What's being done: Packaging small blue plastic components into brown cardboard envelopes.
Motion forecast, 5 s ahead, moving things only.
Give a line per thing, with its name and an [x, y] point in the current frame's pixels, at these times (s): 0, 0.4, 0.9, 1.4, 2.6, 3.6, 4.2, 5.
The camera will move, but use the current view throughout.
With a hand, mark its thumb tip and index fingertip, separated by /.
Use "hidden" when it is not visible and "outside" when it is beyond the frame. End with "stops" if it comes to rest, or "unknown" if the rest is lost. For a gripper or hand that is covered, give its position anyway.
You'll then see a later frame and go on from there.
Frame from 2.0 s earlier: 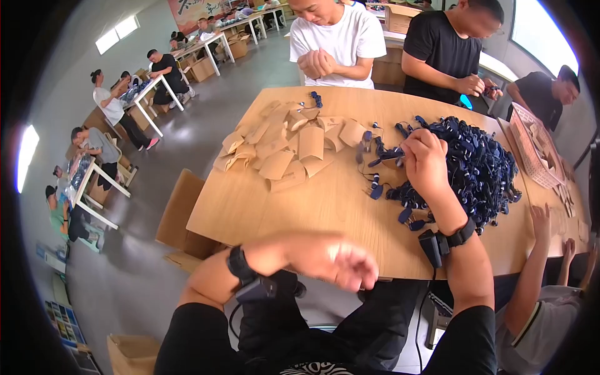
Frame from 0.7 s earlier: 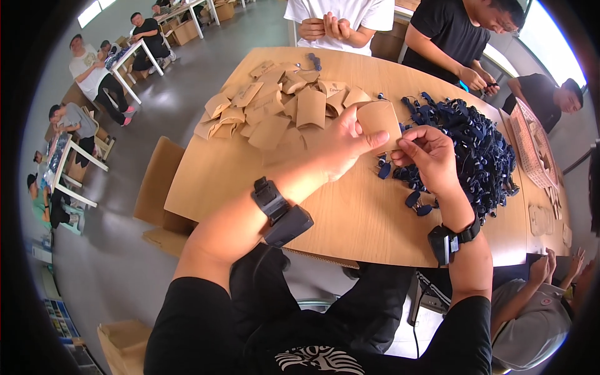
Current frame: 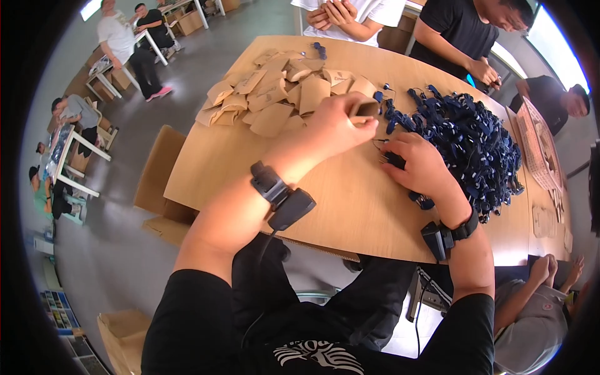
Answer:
brown cardboard pillow envelope: [364, 110] [372, 130] [380, 139] [376, 133] [379, 130] [393, 157] [398, 158] [391, 156]
bundled blue earphones: [394, 159] [397, 154] [409, 146] [417, 125] [406, 136] [472, 127] [439, 150] [412, 154]
left hand: [373, 122]/[367, 116] [378, 148]/[375, 126] [398, 162]/[396, 138] [394, 157]/[392, 135] [405, 153]/[397, 122] [396, 194]/[399, 159] [401, 193]/[400, 158] [406, 194]/[400, 162]
right hand: [389, 167]/[389, 153] [403, 146]/[400, 140] [419, 145]/[414, 136] [430, 127]/[425, 115] [398, 148]/[403, 131] [458, 133]/[480, 116] [413, 149]/[447, 142] [412, 161]/[411, 147]

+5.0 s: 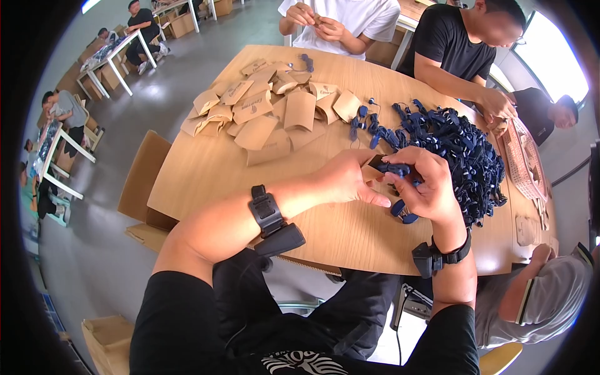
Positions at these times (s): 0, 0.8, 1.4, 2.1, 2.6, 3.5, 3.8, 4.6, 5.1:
brown cardboard pillow envelope: [373, 171] [370, 174] [368, 166] [364, 165] [365, 161] [363, 159] [360, 174] [356, 174] [371, 165]
bundled blue earphones: [395, 170] [382, 164] [368, 160] hidden hidden hidden hidden hidden hidden
left hand: [388, 208]/[383, 177] [381, 206]/[385, 176] [382, 183]/[379, 177] [375, 184]/[378, 175] [378, 180]/[380, 174] [375, 177]/[382, 166] [366, 153]/[379, 165] [359, 154]/[379, 156] [388, 188]/[393, 158]
right hand: [395, 176]/[394, 163] [393, 165]/[390, 155] [371, 172]/[378, 163] [371, 176]/[371, 167] [368, 174]/[371, 168] [375, 166]/[381, 157] [371, 173]/[376, 163] [367, 172]/[373, 163] [367, 186]/[374, 145]

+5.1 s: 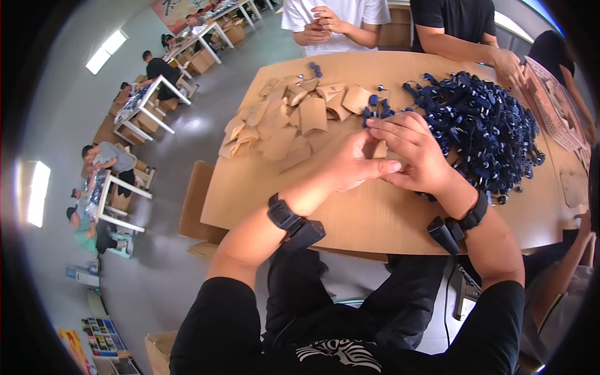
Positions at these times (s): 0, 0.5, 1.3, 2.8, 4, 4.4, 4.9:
brown cardboard pillow envelope: [380, 150] [348, 250] hidden hidden hidden hidden hidden
brown cardboard pillow envelope: [313, 114] [313, 114] [313, 114] [362, 121] [368, 132] [362, 123] [369, 127]
bundled blue earphones: hidden hidden [394, 120] [390, 118] [394, 130] [392, 104] [393, 119]
left hand: [398, 168]/[401, 138] [358, 281]/[361, 259] [355, 271]/[371, 255] [360, 127]/[367, 116] [373, 130]/[380, 112] [383, 121]/[387, 118] [390, 133]/[392, 127]
right hand: [383, 171]/[375, 130] [397, 168]/[381, 133] [395, 156]/[395, 138] [391, 154]/[393, 137] [393, 143]/[388, 134] [403, 122]/[397, 116] [392, 137]/[395, 119]

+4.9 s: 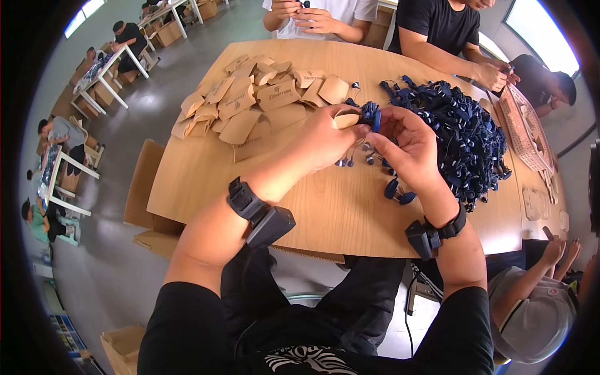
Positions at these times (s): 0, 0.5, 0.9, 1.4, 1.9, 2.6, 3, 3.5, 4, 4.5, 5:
brown cardboard pillow envelope: [347, 120] [353, 125] [352, 127] [365, 141] [374, 155] [372, 150] stops
bundled blue earphones: [371, 115] [381, 118] [377, 119] [426, 109] [432, 111] [408, 124] [398, 130] [396, 136] [381, 141] [377, 136] [379, 136]
left hand: [368, 129]/[370, 123] [367, 132]/[365, 114] [367, 133]/[364, 124] [362, 159]/[365, 132] [373, 178]/[374, 152] [391, 181]/[384, 158] [388, 181]/[382, 156] [390, 178]/[386, 151] [386, 179]/[381, 153] stops
right hand: [372, 134]/[377, 115] [375, 128]/[379, 114] [373, 132]/[378, 118] [410, 120]/[427, 103] [416, 122]/[439, 95] [395, 130]/[414, 109] [389, 129]/[395, 120] [391, 136]/[395, 126] [385, 147]/[381, 132] [386, 140]/[385, 126] [387, 137]/[382, 128]

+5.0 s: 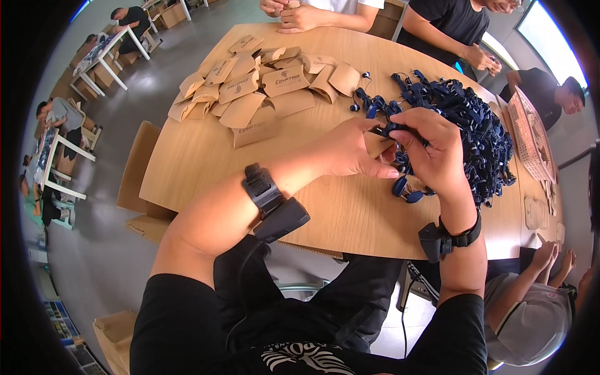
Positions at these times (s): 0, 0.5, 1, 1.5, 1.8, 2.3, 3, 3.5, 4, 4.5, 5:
brown cardboard pillow envelope: [378, 142] [378, 142] [374, 142] [376, 138] [376, 139] [376, 138] [377, 138] [367, 134] [358, 134] [363, 149] [371, 150]
bundled blue earphones: [391, 130] [385, 130] [375, 133] [379, 129] [379, 131] hidden hidden hidden hidden hidden hidden
left hand: [391, 178]/[392, 149] [392, 178]/[392, 149] [391, 169]/[390, 152] [392, 164]/[391, 145] [389, 164]/[388, 149] [391, 162]/[389, 148] [387, 161]/[389, 153] [380, 156]/[384, 139] [374, 158]/[381, 144] [375, 134]/[386, 139] [372, 124]/[392, 129]
right hand: [400, 132]/[396, 121] [396, 130]/[396, 120] [383, 149]/[379, 136] [385, 149]/[389, 135] [380, 150]/[387, 139] [377, 154]/[385, 146] [379, 152]/[381, 138] [378, 147]/[387, 144] [369, 148]/[373, 143] [375, 145]/[380, 132] [378, 147]/[387, 137]

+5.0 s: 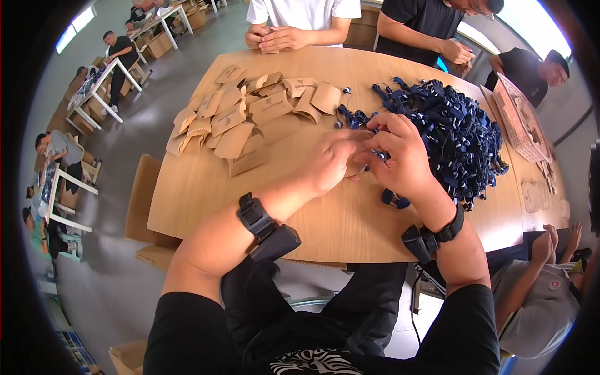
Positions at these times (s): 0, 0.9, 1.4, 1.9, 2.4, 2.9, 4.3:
brown cardboard pillow envelope: [356, 163] [352, 165] [350, 160] [357, 150] [362, 141] [320, 242] hidden
left hand: [354, 139]/[375, 141] [352, 149]/[376, 141] [351, 142]/[373, 140] [358, 152]/[374, 139] [385, 169]/[388, 134] [336, 224]/[329, 224] [285, 217]/[288, 217]
right hand: [363, 159]/[369, 149] [366, 160]/[378, 151] [364, 156]/[368, 147] [360, 166]/[363, 134] [363, 168]/[356, 125] [384, 176]/[363, 119] [371, 158]/[364, 142]

